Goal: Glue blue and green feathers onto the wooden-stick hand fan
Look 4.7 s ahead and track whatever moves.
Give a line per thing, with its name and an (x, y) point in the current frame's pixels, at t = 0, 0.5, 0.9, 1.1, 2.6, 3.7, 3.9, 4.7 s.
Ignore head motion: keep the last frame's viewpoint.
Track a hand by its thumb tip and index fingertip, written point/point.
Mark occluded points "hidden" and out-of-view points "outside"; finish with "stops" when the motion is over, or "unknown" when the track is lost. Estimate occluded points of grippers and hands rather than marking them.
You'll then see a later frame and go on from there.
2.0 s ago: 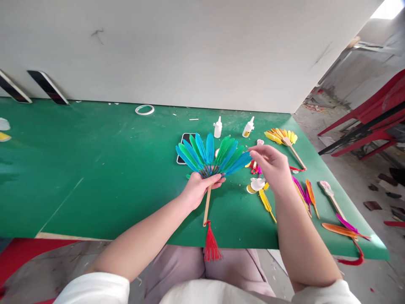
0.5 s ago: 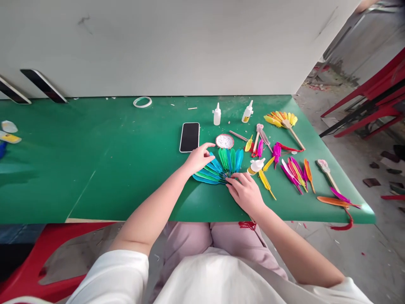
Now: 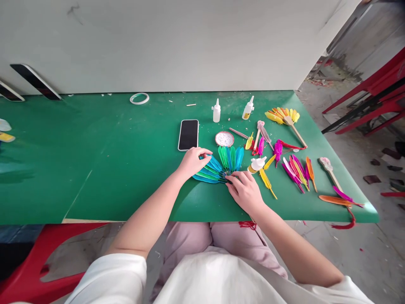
left hand: (210, 156)/(213, 154) (213, 156)/(214, 147) (211, 158)/(212, 153) (213, 161)/(213, 153) (212, 155)/(212, 146) (209, 165)/(209, 149) stops

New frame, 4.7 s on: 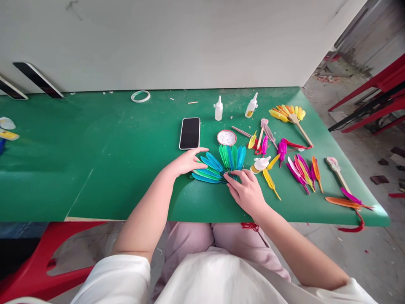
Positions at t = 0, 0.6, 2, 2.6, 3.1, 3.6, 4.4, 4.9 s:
left hand: (209, 167)/(209, 151) (209, 167)/(210, 151) (204, 164)/(203, 144) (208, 166)/(209, 147) (209, 165)/(209, 145) (207, 159)/(204, 144) (210, 169)/(210, 147) (211, 168)/(211, 148)
right hand: (231, 184)/(224, 175) (231, 184)/(223, 176) (231, 184)/(224, 176) (230, 184)/(224, 175) (230, 184)/(225, 175) (230, 184)/(224, 176) (233, 187)/(236, 184) (232, 186)/(228, 176)

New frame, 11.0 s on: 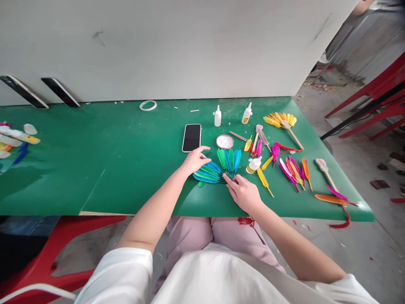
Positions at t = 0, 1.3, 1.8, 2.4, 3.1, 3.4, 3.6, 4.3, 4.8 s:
blue and green feather hand fan: (222, 170) (222, 170) (221, 170) (223, 172) (224, 161) (205, 162) (199, 163) (208, 167) (209, 169)
left hand: (211, 160)/(211, 149) (210, 167)/(210, 154) (209, 170)/(209, 155) (207, 169)/(204, 156) (192, 160)/(181, 142) (214, 190)/(215, 172) (208, 173)/(212, 170) (217, 177)/(217, 174) (214, 176)/(215, 175)
right hand: (229, 185)/(223, 175) (230, 185)/(222, 176) (230, 186)/(221, 177) (228, 186)/(226, 172) (224, 179)/(223, 182) (218, 188)/(218, 167) (212, 192)/(211, 173) (220, 164)/(220, 166) (219, 163)/(217, 161)

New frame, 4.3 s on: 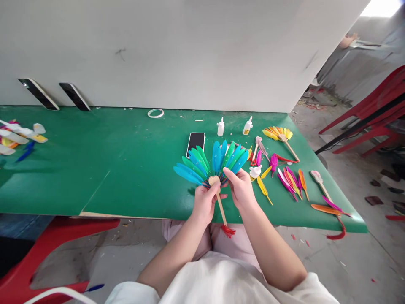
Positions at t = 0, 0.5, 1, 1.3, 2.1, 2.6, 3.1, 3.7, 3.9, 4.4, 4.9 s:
right hand: (225, 169)/(224, 171) (224, 169)/(222, 167) (223, 170)/(223, 171) (225, 170)/(223, 171) (225, 169)/(225, 164) (224, 169)/(225, 166) (229, 168)/(228, 163) (230, 168)/(231, 163) (229, 168)/(231, 160) (227, 168)/(230, 160) (233, 168)/(232, 164)

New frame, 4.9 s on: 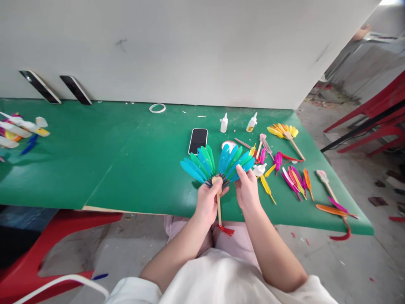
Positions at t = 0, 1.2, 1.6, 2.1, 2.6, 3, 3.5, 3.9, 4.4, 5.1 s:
left hand: (222, 179)/(221, 179) (219, 178)/(220, 182) (215, 175)/(211, 172) (216, 175)/(209, 171) (217, 175)/(212, 172) (217, 177)/(213, 170) (219, 179)/(213, 169) (221, 179)/(212, 169) (221, 178)/(212, 170) (216, 181)/(215, 171)
right hand: (237, 166)/(236, 162) (218, 198)/(213, 197) (217, 200)/(215, 199) (216, 200)/(215, 201) (217, 199)/(215, 200) (220, 198)/(219, 199) (220, 197)/(220, 198) (220, 197)/(220, 197) (219, 197)/(220, 198) (220, 196)/(221, 194)

